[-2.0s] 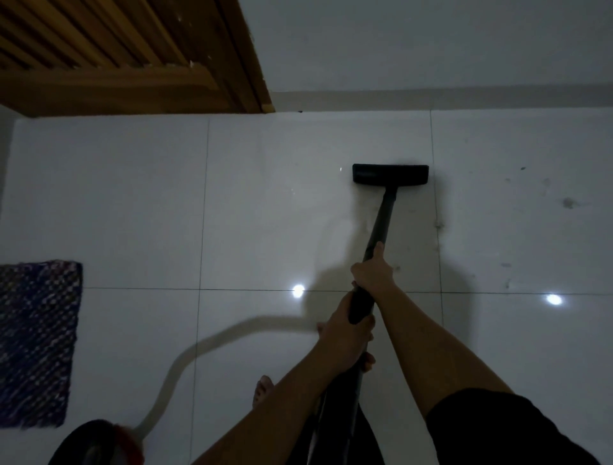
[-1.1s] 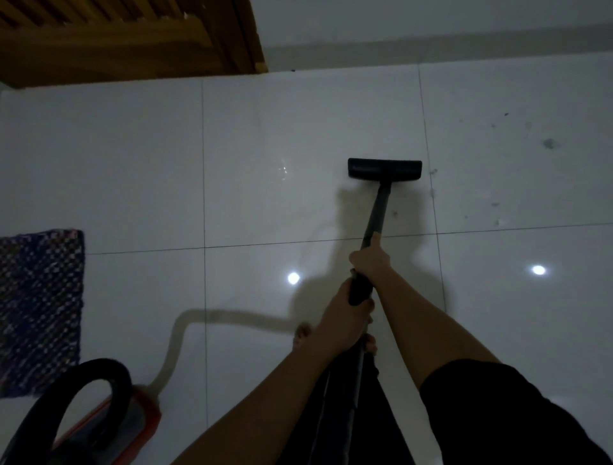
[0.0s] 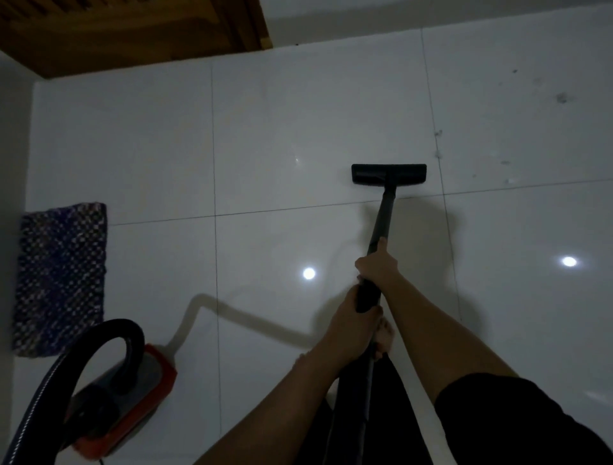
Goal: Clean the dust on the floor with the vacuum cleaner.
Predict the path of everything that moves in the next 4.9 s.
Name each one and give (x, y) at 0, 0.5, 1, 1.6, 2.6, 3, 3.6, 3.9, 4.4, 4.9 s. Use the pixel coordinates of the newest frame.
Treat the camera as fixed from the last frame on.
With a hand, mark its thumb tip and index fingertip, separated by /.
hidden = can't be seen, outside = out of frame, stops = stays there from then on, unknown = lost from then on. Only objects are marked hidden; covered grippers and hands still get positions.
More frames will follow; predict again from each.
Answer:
black vacuum wand with hose and floor nozzle: (374, 259) (411, 298) (473, 277) (459, 180) (494, 59) (509, 39) (527, 23) (550, 6) (563, 8) (579, 23)
left hand: (381, 304)/(383, 293) (416, 351)/(419, 337) (492, 323)/(487, 313) (477, 210)/(473, 199) (520, 58)/(511, 57) (540, 34)/(525, 38) (562, 18)/(540, 24) (581, 0)/(560, 7) (591, 1)/(578, 5) (608, 21)/(595, 23)
right hand: (362, 267)/(386, 237) (391, 301)/(415, 279) (445, 284)/(471, 260) (439, 195)/(456, 170) (473, 81)/(490, 63) (485, 60)/(500, 42) (507, 43)/(523, 25) (526, 29)/(545, 10) (541, 25)/(560, 10) (551, 44)/(570, 31)

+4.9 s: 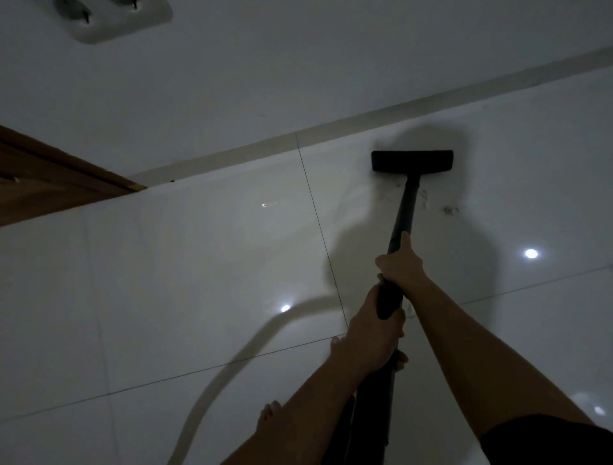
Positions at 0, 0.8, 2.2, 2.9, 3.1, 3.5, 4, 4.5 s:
black vacuum wand with hose and floor nozzle: (396, 257) (399, 313) outside outside outside outside (359, 418) (327, 420)
left hand: (403, 306)/(400, 284) (413, 379)/(411, 352) outside outside outside outside outside/(353, 444) outside/(315, 427)
right hand: (381, 261)/(405, 230) (382, 313)/(407, 280) outside/(416, 427) outside outside outside/(361, 457) (344, 401)/(377, 359) (317, 394)/(358, 358)

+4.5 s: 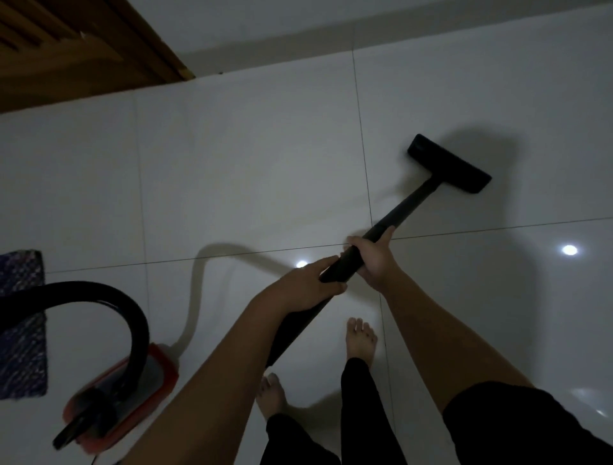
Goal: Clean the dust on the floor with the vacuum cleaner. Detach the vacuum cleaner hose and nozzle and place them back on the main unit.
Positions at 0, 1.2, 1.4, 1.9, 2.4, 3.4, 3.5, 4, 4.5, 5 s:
black vacuum wand with hose and floor nozzle: (354, 257) (202, 232) (169, 230) outside outside (29, 367) (32, 362) (35, 362) (36, 356) (31, 356)
left hand: (350, 281)/(345, 252) (200, 231)/(190, 220) (151, 237)/(132, 228) outside outside outside outside (12, 363)/outside (21, 361)/outside (9, 370)/outside
right hand: (347, 240)/(390, 224) (221, 238)/(216, 217) (195, 238)/(188, 216) (37, 358)/(5, 367) (8, 377)/outside (76, 281)/(38, 270) (65, 286)/(24, 275) (59, 361)/(13, 318) (67, 349)/(39, 321) (66, 348)/(46, 324)

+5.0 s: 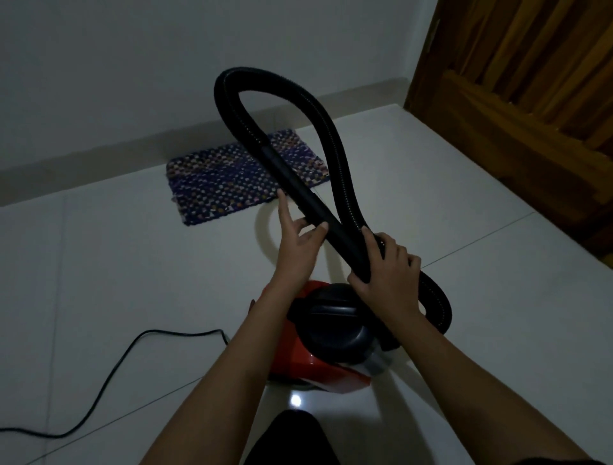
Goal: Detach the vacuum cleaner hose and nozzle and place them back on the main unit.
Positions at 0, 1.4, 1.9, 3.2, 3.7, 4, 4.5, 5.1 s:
black vacuum wand with hose and floor nozzle: (337, 238) (337, 235) (341, 234) (369, 71) outside outside outside outside
red and black vacuum cleaner main unit: (321, 336) (321, 336) (321, 336) (311, 239) (208, 74) (199, 63) (212, 106) (212, 124)
left hand: (327, 223)/(282, 186) (269, 303)/(258, 297) (271, 303)/(260, 298) (333, 194)/(333, 180) (211, 36)/(214, 26) (197, 41)/(198, 31) (207, 81)/(206, 69) (199, 100)/(199, 91)
right hand: (353, 272)/(369, 236) (353, 272)/(369, 235) (355, 275)/(372, 234) (360, 102)/(384, 43) outside outside outside outside

